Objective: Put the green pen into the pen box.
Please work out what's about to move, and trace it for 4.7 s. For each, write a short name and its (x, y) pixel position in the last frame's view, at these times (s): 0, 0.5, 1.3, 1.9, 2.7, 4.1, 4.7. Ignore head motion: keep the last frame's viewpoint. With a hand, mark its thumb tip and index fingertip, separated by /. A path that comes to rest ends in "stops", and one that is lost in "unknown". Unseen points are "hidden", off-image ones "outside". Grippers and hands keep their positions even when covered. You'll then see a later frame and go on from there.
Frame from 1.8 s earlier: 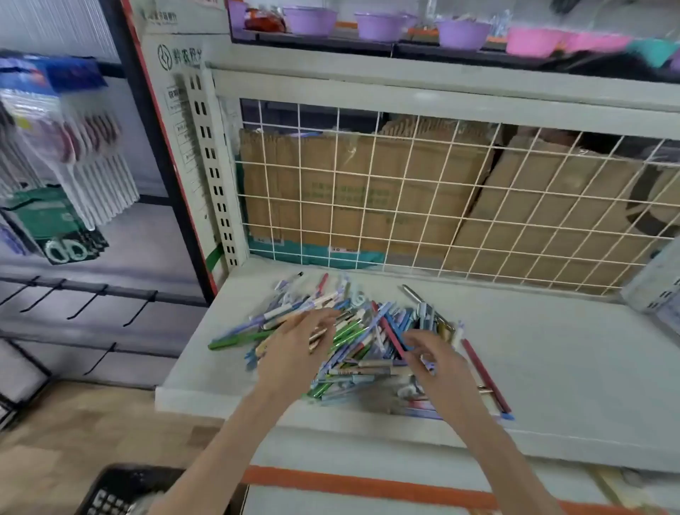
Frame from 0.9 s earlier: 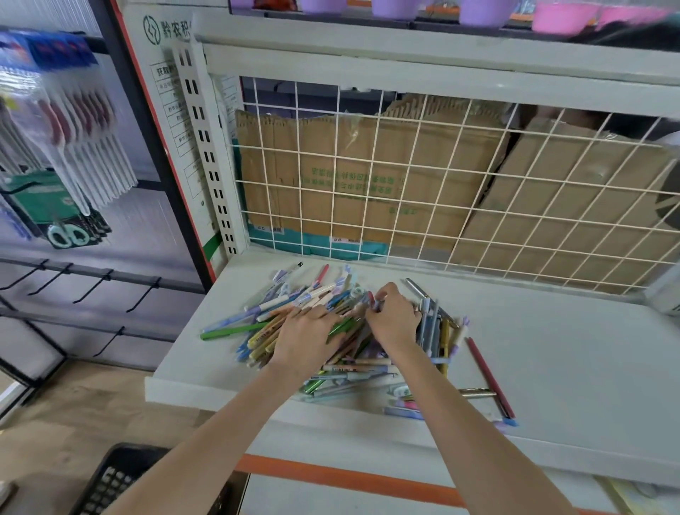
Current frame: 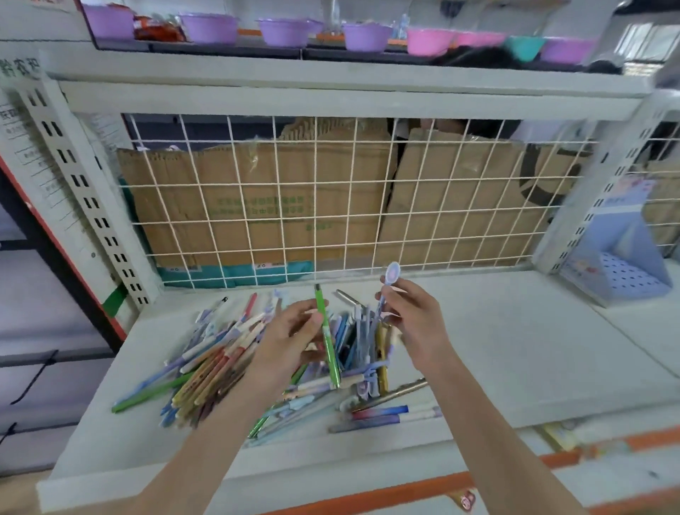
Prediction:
green pen: (327, 337) (469, 329) outside (616, 260) (586, 263) (595, 262) (599, 263)
lavender pen with round topper: (384, 297) (550, 343) outside outside (625, 224) (605, 233) (604, 232)
left hand: (319, 317)/(326, 306) (458, 311)/(464, 303) (679, 292)/outside (609, 247)/(608, 243) (576, 252)/(577, 249) (585, 252)/(588, 245) (591, 252)/(588, 246)
right hand: (383, 291)/(377, 287) (559, 326)/(555, 316) outside outside (613, 222)/(609, 219) (591, 235)/(583, 232) (591, 235)/(582, 234)

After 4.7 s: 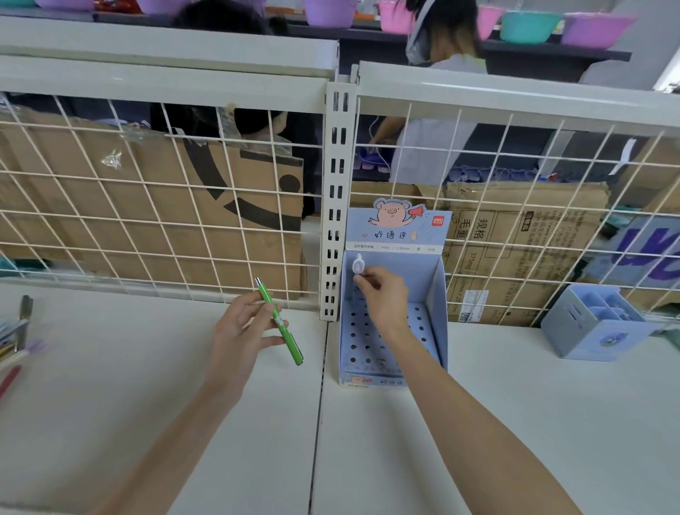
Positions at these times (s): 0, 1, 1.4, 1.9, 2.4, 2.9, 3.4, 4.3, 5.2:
green pen: (279, 322) (509, 318) outside outside outside outside outside outside outside
left hand: (269, 304)/(273, 295) (481, 311)/(489, 308) (649, 458)/(663, 445) outside outside outside outside outside outside
right hand: (360, 276)/(358, 274) (537, 357)/(532, 347) outside outside outside outside outside outside outside

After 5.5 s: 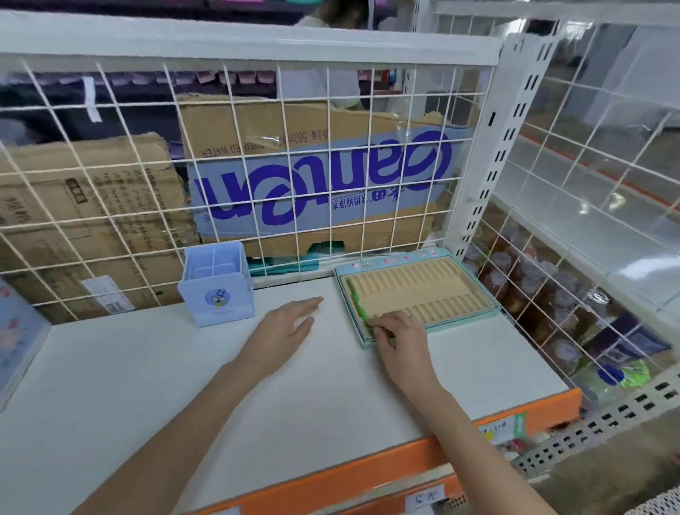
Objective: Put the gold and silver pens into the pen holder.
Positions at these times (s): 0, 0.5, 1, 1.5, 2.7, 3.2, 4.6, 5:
left hand: (310, 316)/(321, 297) outside/(133, 490) outside unknown
right hand: (378, 330)/(366, 324) (244, 440)/(223, 436) outside unknown

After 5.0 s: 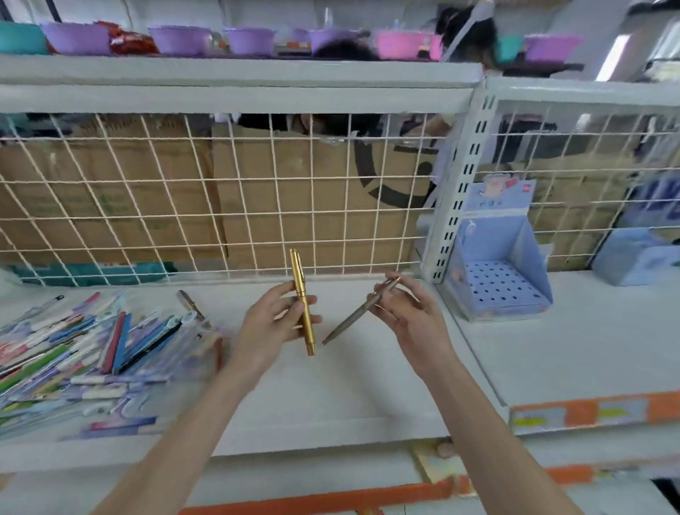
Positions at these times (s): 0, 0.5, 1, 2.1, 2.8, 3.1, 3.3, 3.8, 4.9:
gold pen: (303, 303) (520, 291) (629, 282) (621, 238) (645, 238) (646, 233) (646, 233) outside (648, 227)
silver pen: (361, 310) (591, 294) outside outside (677, 223) (671, 225) stops
left hand: (301, 302)/(304, 283) (515, 293)/(522, 282) (621, 283)/(632, 273) (618, 241)/(621, 230) (641, 237)/(640, 226) (644, 233)/(639, 221) (647, 232)/(637, 219) outside (632, 261)/(648, 246)
right hand: (384, 294)/(382, 278) (590, 288)/(595, 273) outside outside (641, 228)/(643, 218) (640, 228)/(631, 222) (649, 227)/(636, 214) outside (647, 217)/(645, 209)

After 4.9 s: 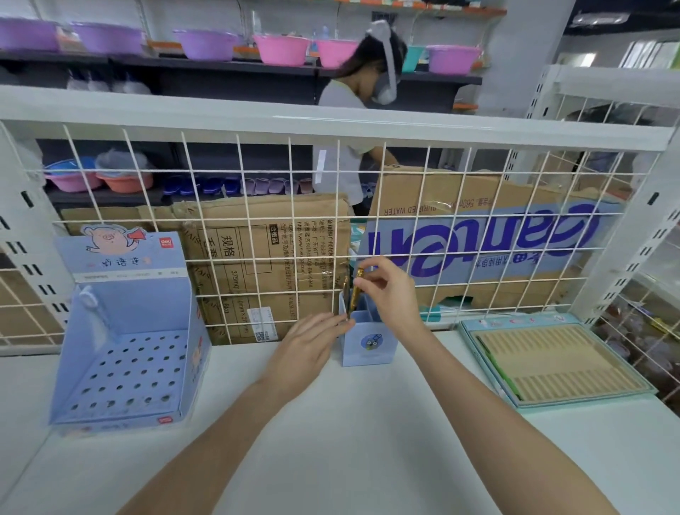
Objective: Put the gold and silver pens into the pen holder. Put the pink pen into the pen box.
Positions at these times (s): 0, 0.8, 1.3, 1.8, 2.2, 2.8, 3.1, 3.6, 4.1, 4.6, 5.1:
left hand: (325, 342)/(350, 320) (305, 365)/(315, 332) outside/(39, 491) outside unknown
right hand: (354, 280)/(358, 268) (356, 322)/(343, 294) (159, 470)/(132, 453) outside outside outside outside outside outside outside outside

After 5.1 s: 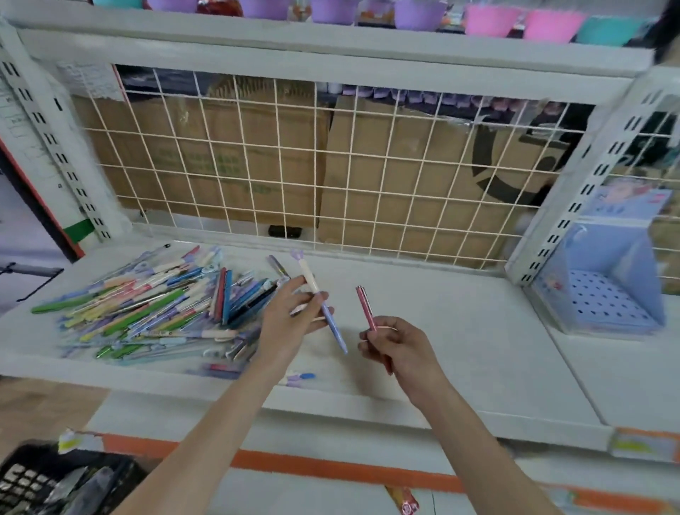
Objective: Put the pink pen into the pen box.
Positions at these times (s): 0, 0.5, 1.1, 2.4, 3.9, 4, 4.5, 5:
pink pen: (373, 328) (506, 335) outside outside outside outside outside outside
white and blue pen with purple topper: (320, 303) (426, 321) outside outside outside stops
left hand: (322, 295)/(317, 279) (447, 318)/(449, 298) outside outside outside outside stops
right hand: (370, 336)/(368, 328) (507, 336)/(496, 326) outside outside outside outside outside outside

